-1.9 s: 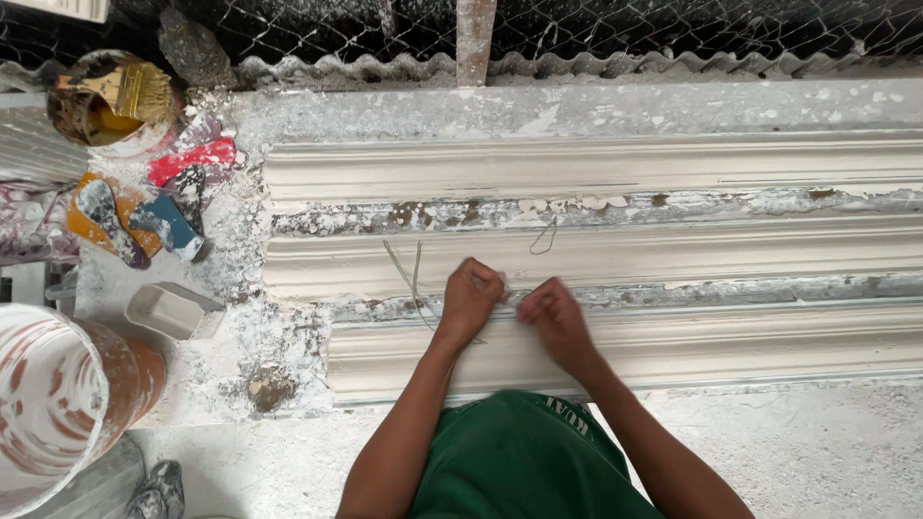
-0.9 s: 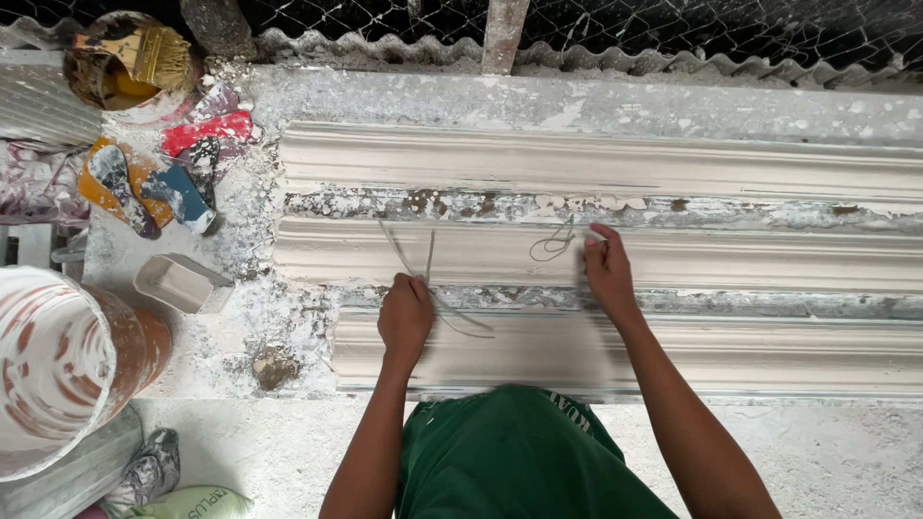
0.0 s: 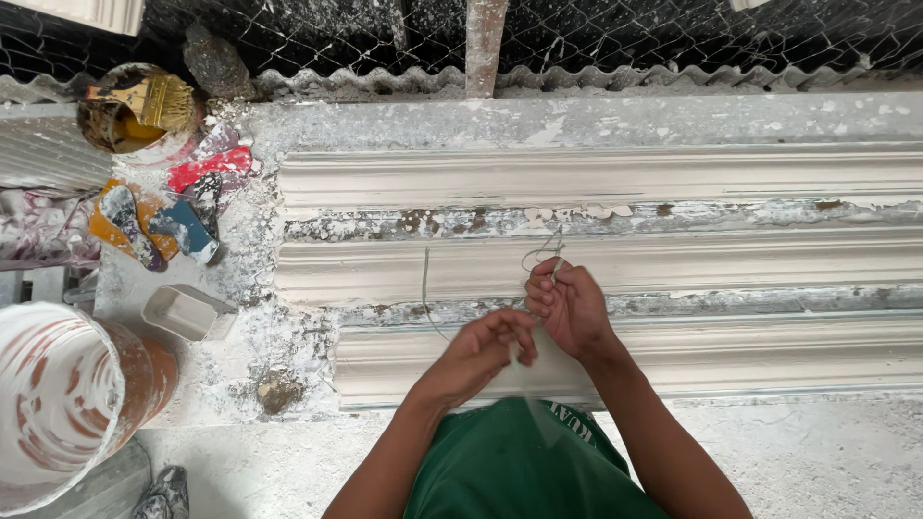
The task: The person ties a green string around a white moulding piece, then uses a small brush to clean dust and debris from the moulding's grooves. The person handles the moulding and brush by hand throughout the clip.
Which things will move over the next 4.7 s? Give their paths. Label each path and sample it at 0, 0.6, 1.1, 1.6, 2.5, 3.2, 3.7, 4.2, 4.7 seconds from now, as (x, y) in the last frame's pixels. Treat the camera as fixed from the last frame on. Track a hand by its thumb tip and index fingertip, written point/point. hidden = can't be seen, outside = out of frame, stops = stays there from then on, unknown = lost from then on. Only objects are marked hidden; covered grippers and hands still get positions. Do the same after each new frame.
green string: (545, 293) (522, 289) (522, 304) (516, 325) (539, 291) (538, 317) (547, 305) (549, 299) (537, 294)
left hand: (513, 333)/(529, 328) (513, 307)/(520, 323) (512, 307)/(510, 308) (493, 331)/(506, 317) (526, 319)/(525, 311) (533, 326)/(538, 322) (535, 301)/(535, 300) (540, 308)/(544, 301) (532, 296)/(539, 297)
right hand: (561, 269)/(546, 272) (539, 268)/(515, 273) (529, 276)/(513, 288) (524, 326)/(518, 339) (534, 288)/(519, 286) (536, 320)/(533, 318) (548, 306)/(554, 295) (551, 301)/(555, 297) (545, 301)/(541, 288)

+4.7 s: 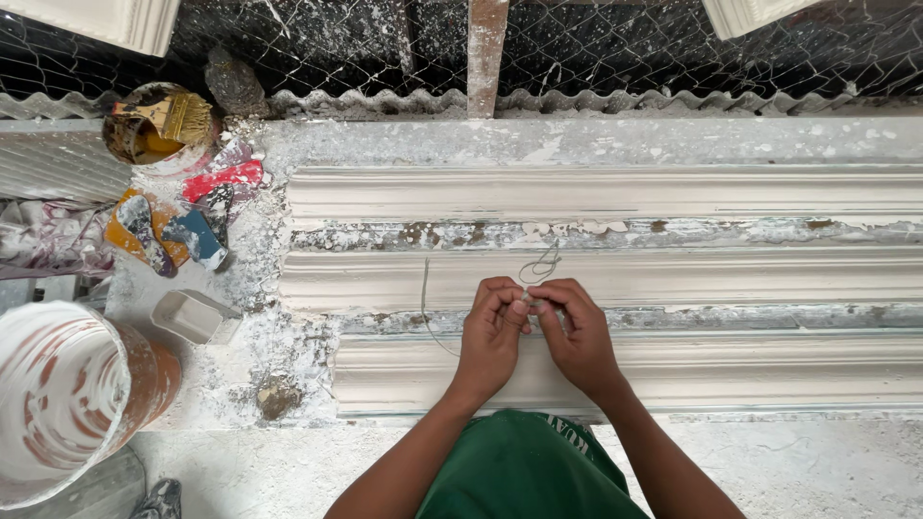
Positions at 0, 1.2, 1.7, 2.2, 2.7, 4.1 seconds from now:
green string: (528, 298) (536, 303) (530, 308) (545, 329) (525, 297) (504, 331)
left hand: (524, 303)/(532, 304) (533, 315)/(529, 299) (521, 303)/(526, 311) (526, 313)/(527, 338) (501, 297)/(515, 300) (500, 300)/(488, 303)
right hand: (538, 309)/(534, 295) (566, 297)/(562, 287) (539, 315)/(534, 325) (573, 335)/(576, 336) (577, 301)/(562, 299) (530, 336)/(540, 338)

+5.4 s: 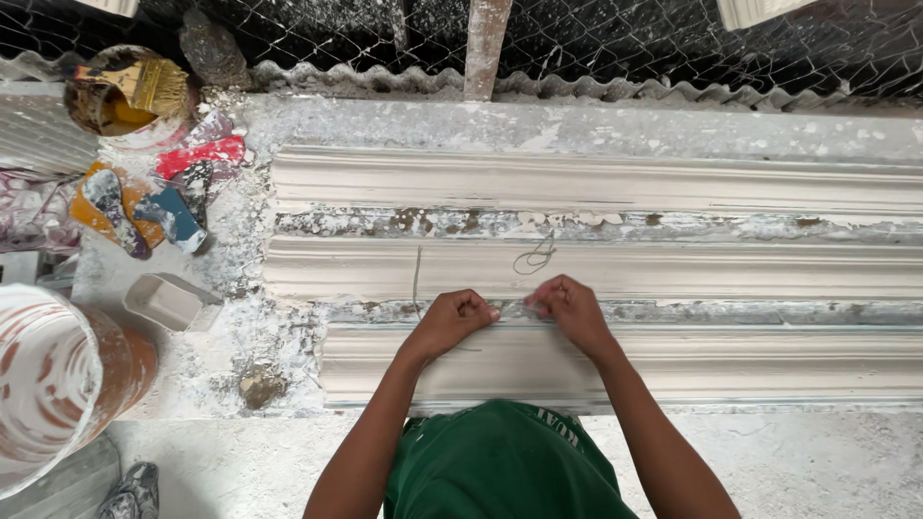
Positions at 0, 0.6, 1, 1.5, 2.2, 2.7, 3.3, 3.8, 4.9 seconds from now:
green string: (513, 307) (524, 258) stops
green string: (415, 300) (422, 307) (483, 284) (496, 294) (522, 314) (504, 331) (532, 281) (538, 283) (543, 353)
left hand: (490, 312)/(482, 314) (426, 268)/(418, 271) (483, 283)/(483, 282) (491, 297)/(493, 300) (505, 308)/(502, 296) (484, 338)/(489, 332) (503, 307)/(502, 308) (515, 326)/(513, 316) (528, 374)/(536, 377)
right hand: (545, 290)/(540, 294) (555, 265)/(555, 259) (498, 308)/(476, 306) (527, 279)/(502, 286) (521, 288)/(506, 304) (512, 337)/(503, 343) (509, 300)/(492, 293) (526, 298)/(512, 295) (527, 371)/(529, 377)

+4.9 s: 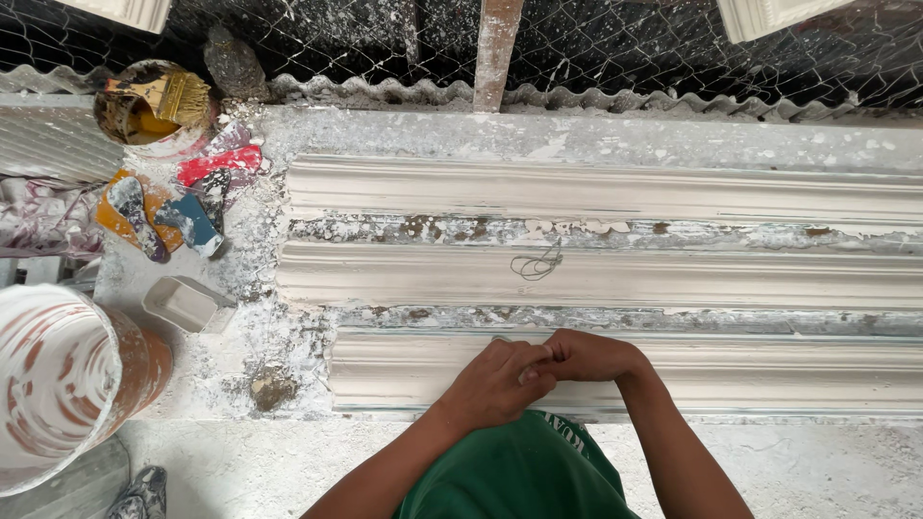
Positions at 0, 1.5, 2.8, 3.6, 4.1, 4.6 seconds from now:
green string: (549, 356) (531, 313) (517, 307) (533, 311) (532, 328) (521, 322)
left hand: (535, 379)/(543, 382) (526, 325)/(528, 315) (516, 314)/(517, 313) (528, 327)/(523, 308) (519, 334)/(520, 345) (507, 329)/(518, 324)
right hand: (534, 377)/(536, 383) (533, 317)/(538, 313) (527, 312)/(524, 303) (556, 306)/(551, 299) (542, 326)/(538, 335) (541, 323)/(531, 323)

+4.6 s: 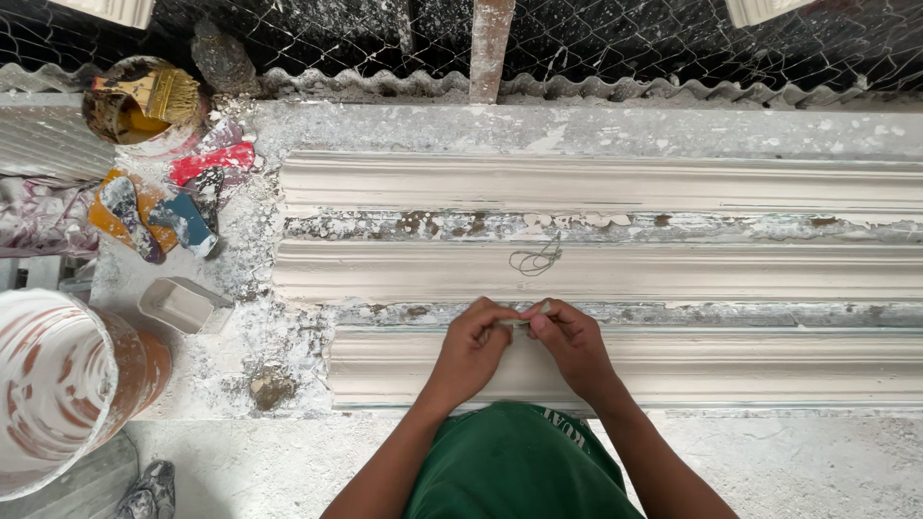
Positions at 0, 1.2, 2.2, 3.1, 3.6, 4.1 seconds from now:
green string: (519, 320) (543, 334) (549, 343) (540, 332) (519, 306) (539, 325)
left hand: (505, 327)/(516, 322) (533, 360)/(541, 365) (537, 378)/(543, 379) (529, 360)/(540, 369) (484, 298)/(503, 309) (529, 336)/(519, 339)
right hand: (539, 320)/(529, 320) (560, 306)/(559, 308) (564, 312)/(567, 314) (563, 311)/(561, 314) (543, 313)/(550, 316) (558, 309)/(559, 309)

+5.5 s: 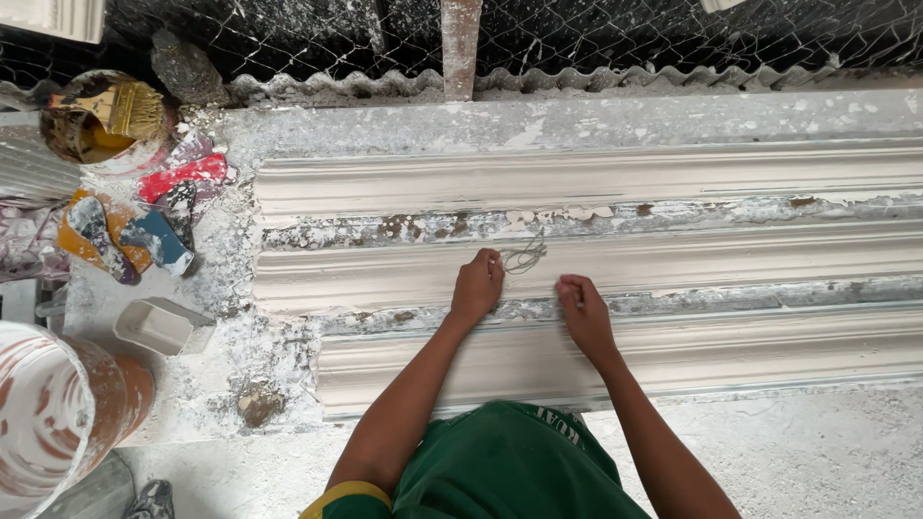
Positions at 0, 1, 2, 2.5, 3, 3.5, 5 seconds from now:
green string: (524, 259) (530, 258) (687, 278) (838, 243) (893, 223) (913, 214) hidden
green string: (519, 258) (530, 257) (697, 279) (859, 243) (916, 222) outside hidden
green string: (516, 257) (531, 260) (658, 274) (776, 243) (822, 223) (833, 213) hidden
green string loop: (532, 249) (530, 258) (688, 278) (840, 243) (895, 222) (914, 214) hidden
left hand: (502, 258)/(500, 252) (517, 263)/(517, 255) (638, 265)/(653, 250) (787, 230)/(777, 224) (825, 211)/(818, 201) (858, 189)/(844, 176) (683, 237)/(671, 226)
right hand: (562, 285)/(561, 276) (541, 255)/(539, 249) (676, 255)/(642, 245) (772, 254)/(777, 247) (800, 231)/(794, 225) (835, 221)/(817, 234) outside

